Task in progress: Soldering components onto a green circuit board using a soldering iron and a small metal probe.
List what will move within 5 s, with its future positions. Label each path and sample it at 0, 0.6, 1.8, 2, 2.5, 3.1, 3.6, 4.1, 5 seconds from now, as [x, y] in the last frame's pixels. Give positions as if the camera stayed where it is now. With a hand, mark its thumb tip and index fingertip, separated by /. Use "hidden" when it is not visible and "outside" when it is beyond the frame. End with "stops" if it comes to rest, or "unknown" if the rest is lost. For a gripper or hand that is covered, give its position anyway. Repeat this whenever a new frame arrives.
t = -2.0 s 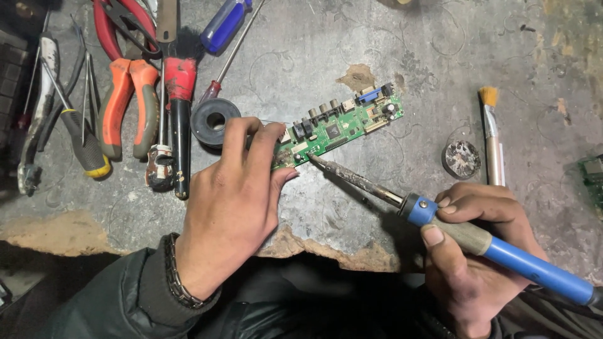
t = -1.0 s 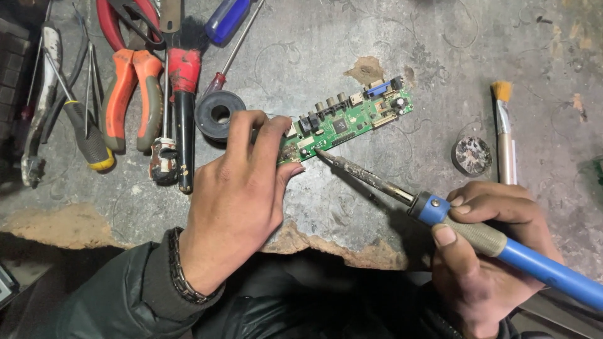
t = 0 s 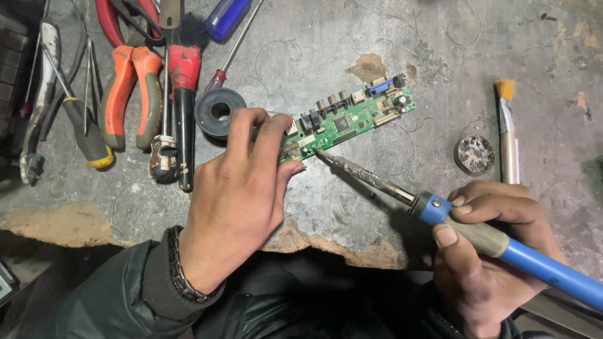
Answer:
blue-handled soldering iron: [432, 210] [437, 209] [433, 209] [442, 210] [445, 212] [433, 207] [433, 209] [453, 231] [586, 231]
right hand: [445, 225]/[466, 218] [449, 227]/[470, 218] [446, 223]/[467, 219] [457, 225]/[475, 218] [460, 231]/[477, 220] [446, 223]/[468, 217] [447, 224]/[465, 218] [462, 239]/[486, 240] outside/[591, 284]

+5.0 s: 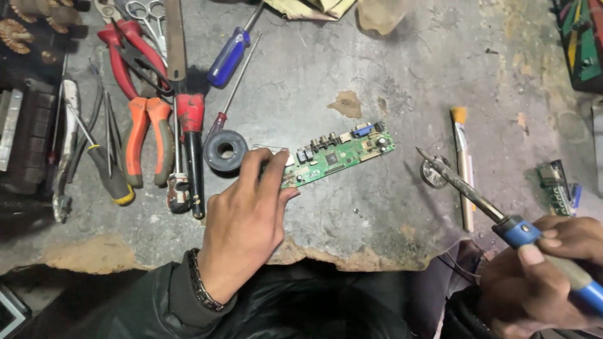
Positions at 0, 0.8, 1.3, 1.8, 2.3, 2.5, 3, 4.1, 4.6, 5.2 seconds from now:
blue-handled soldering iron: [519, 233] [501, 215] [538, 225] outside [598, 168] [578, 186] [561, 220] [443, 183] [434, 201] [436, 225]
left hand: [293, 188]/[284, 154] [306, 189]/[292, 153] [303, 191]/[290, 152] [302, 190]/[286, 152] [304, 190]/[288, 151] [304, 189]/[287, 150] [301, 190]/[285, 151] [307, 189]/[292, 150] [307, 196]/[289, 163] [307, 186]/[294, 153]
right hand: [543, 245]/[524, 273] [515, 229]/[536, 227] [553, 239]/[572, 241] outside [595, 168]/outside [586, 194]/outside [583, 235]/[600, 239] [446, 207]/[464, 205] [450, 223]/[458, 209] [450, 247]/[465, 233]

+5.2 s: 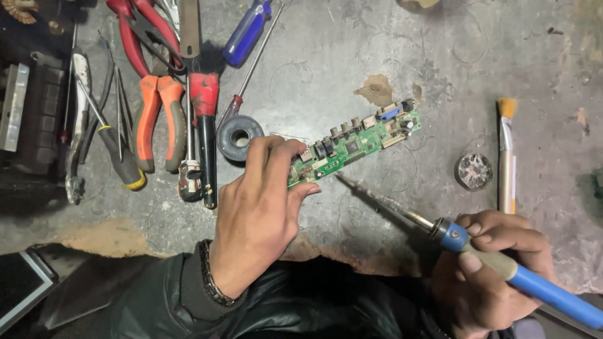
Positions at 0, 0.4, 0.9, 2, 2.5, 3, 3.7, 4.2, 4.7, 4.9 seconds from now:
blue-handled soldering iron: [453, 236] [449, 234] [447, 227] [453, 208] [463, 212] [456, 209] [502, 218] [526, 228] [516, 217] [491, 227]
small brush with yellow bristles: [506, 157] [506, 157] [506, 157] [506, 157] [506, 157] [506, 157] [506, 157] [494, 154] [489, 147] [489, 147]
left hand: [314, 183]/[301, 148] [316, 184]/[301, 147] [315, 181]/[302, 145] [314, 182]/[304, 147] [316, 183]/[303, 147] [316, 182]/[305, 147] [364, 223]/[364, 201] [382, 217]/[379, 208] [355, 195]/[350, 184] [349, 203]/[346, 192]
right hand: [467, 263]/[486, 248] [461, 252]/[484, 247] [464, 250]/[479, 238] [472, 220]/[486, 211] [487, 226]/[496, 216] [473, 220]/[487, 209] [533, 232]/[539, 228] [561, 242]/[564, 236] [546, 232]/[558, 229] [518, 243]/[524, 233]

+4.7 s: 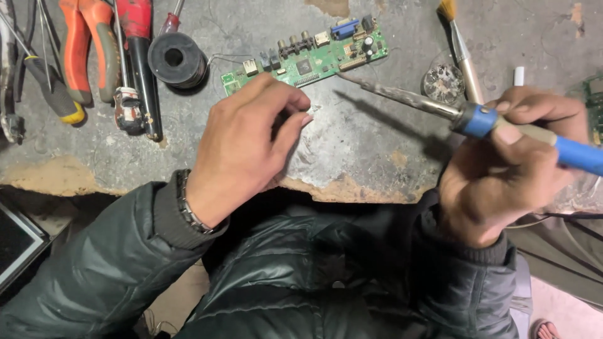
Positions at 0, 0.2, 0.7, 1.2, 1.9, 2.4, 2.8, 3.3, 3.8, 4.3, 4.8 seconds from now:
blue-handled soldering iron: [479, 121] [452, 137] [451, 140] stops
left hand: [305, 115]/[302, 106] [298, 123]/[297, 113] stops
right hand: [509, 133]/[524, 129] [478, 149]/[488, 139] [476, 149]/[490, 138] [478, 150]/[491, 141] [475, 152]/[490, 141] [476, 152]/[492, 144] [471, 151]/[485, 142] [476, 154]/[490, 143] [469, 151]/[483, 140] stops

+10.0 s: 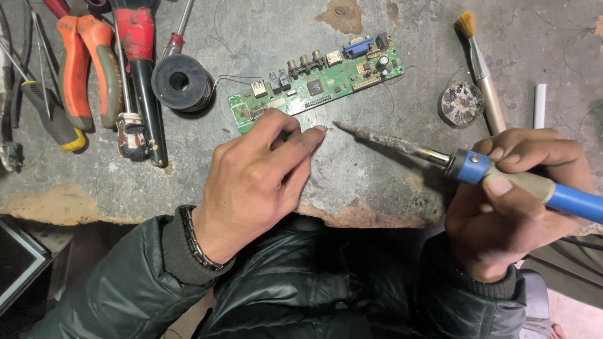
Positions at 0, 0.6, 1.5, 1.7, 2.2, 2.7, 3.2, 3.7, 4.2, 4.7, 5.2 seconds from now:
blue-handled soldering iron: [471, 168] [491, 164] [484, 166] [484, 167] [481, 173] [480, 177] [478, 180] [472, 179] [480, 177] [476, 178] [480, 175]
left hand: [313, 148]/[321, 134] [327, 138]/[326, 123] [326, 151]/[325, 136] [327, 146]/[324, 139] [320, 152]/[320, 147] [323, 153]/[325, 152] [319, 149]/[322, 147] [319, 150]/[325, 147] [320, 148]/[324, 148] [320, 149]/[323, 143] [319, 146]/[323, 143]
right hand: [497, 180]/[510, 169] [517, 180]/[535, 172] [512, 181]/[527, 172] [512, 183]/[525, 173] [513, 189]/[522, 179] [512, 192]/[519, 181] [514, 196]/[518, 182] [500, 198]/[515, 184] [522, 202]/[517, 190] [507, 196]/[517, 189] [517, 193]/[519, 189]

